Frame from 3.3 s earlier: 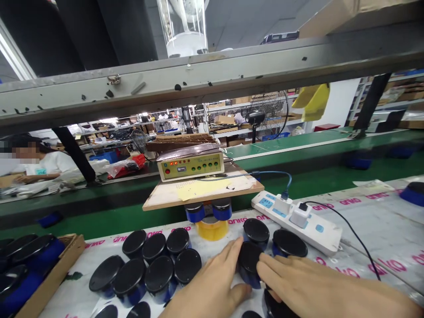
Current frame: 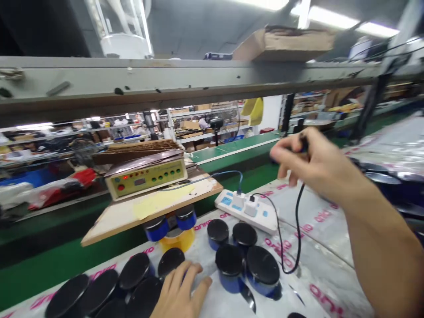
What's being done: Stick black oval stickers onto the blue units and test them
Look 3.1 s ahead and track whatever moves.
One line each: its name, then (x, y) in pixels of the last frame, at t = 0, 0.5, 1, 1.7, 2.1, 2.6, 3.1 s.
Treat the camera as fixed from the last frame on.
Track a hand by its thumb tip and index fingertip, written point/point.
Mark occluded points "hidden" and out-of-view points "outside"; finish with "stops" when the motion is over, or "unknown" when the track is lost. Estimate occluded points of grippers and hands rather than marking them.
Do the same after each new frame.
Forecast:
blue unit with black top: hidden (336, 189) (297, 207) (175, 266) (177, 265) (170, 260) (174, 258)
black charging cable: (291, 268) (311, 227) (302, 224) (273, 214) (273, 216) stops
right hand: (271, 151)/(283, 152) (326, 181)/(334, 176) unknown

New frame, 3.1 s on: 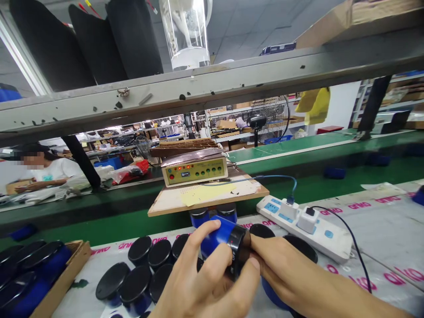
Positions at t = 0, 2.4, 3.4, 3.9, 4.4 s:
blue unit with black top: (225, 246) (281, 295) (238, 278) (226, 274) (226, 274)
blue unit with black top: (301, 249) hidden (298, 259) (296, 253) (300, 236)
black charging cable: (353, 238) (360, 245) (363, 305) (372, 290) (372, 290)
left hand: (225, 257)/(251, 266) outside/(259, 230) (245, 308)/(247, 265) (254, 305)/(267, 283) (267, 310)/(285, 292)
right hand: (247, 254)/(240, 259) (297, 298)/(300, 287) (285, 236)/(283, 230) (287, 243)/(275, 232) (296, 282)/(282, 264)

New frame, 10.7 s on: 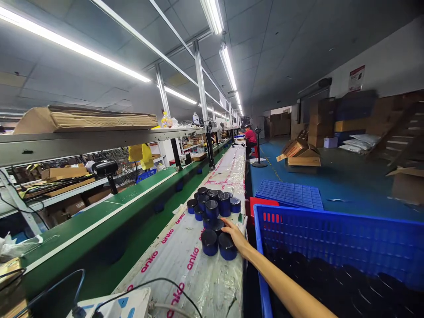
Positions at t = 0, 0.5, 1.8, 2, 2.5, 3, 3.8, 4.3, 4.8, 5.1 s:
blue unit with black top: (209, 242) (170, 270) (175, 262) stops
blue unit with black top: (228, 246) hidden (193, 262) stops
blue unit with black top: (218, 228) (179, 249) (187, 241) stops
blue unit with black top: (235, 205) (235, 205) (236, 215) (236, 219) (220, 245) (208, 272) stops
blue unit with black top: hidden hidden (186, 222) (182, 226) (179, 228) (169, 260) hidden hidden hidden hidden
bunch of blue units with black tops: (211, 202) (211, 202) (211, 202) (211, 202) (211, 202) (211, 202) (213, 200) (212, 205) (207, 218) (205, 224)
right hand: (220, 220)/(218, 217) (188, 238)/(188, 234) (228, 201)/(226, 199) (225, 205)/(223, 203) (206, 225)/(204, 222) (192, 248)/(189, 243) (214, 185)/(212, 187) (212, 190)/(211, 190) unknown

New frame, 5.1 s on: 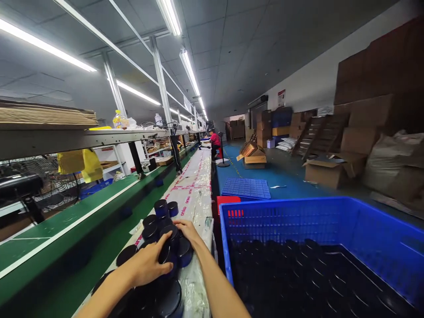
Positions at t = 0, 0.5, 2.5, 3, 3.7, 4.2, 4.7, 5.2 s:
bunch of blue units with black tops: (169, 238) (164, 238) (164, 242) outside stops
left hand: (170, 264)/(174, 232) (119, 245)/(116, 239) (152, 262)/(148, 240) unknown
right hand: (172, 220)/(172, 218) (179, 212)/(178, 212) (157, 211)/(156, 213) unknown

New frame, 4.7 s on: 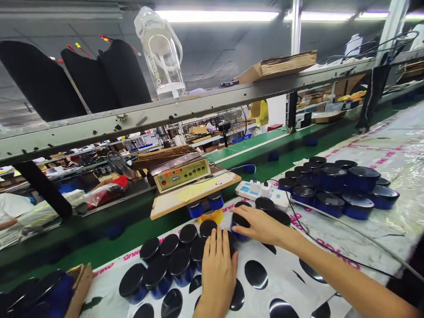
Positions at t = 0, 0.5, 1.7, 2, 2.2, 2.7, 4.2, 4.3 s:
blue unit with black top: (241, 226) (231, 227) (231, 227) (231, 227) (231, 227) (231, 227) (231, 227) hidden
blue unit with black top: (280, 218) (280, 218) (280, 218) (280, 221) (291, 214) (286, 215) stops
left hand: (231, 249)/(226, 231) (238, 250)/(230, 234) (236, 250)/(230, 234) (235, 251)/(230, 234) (233, 251)/(229, 234) (233, 251)/(229, 234) (249, 271)/(258, 260) (244, 235)/(245, 226)
right hand: (233, 228)/(227, 214) (237, 214)/(233, 209) (233, 213)/(229, 202) (271, 220)/(266, 204) (286, 221)/(277, 200) (250, 220)/(243, 205) unknown

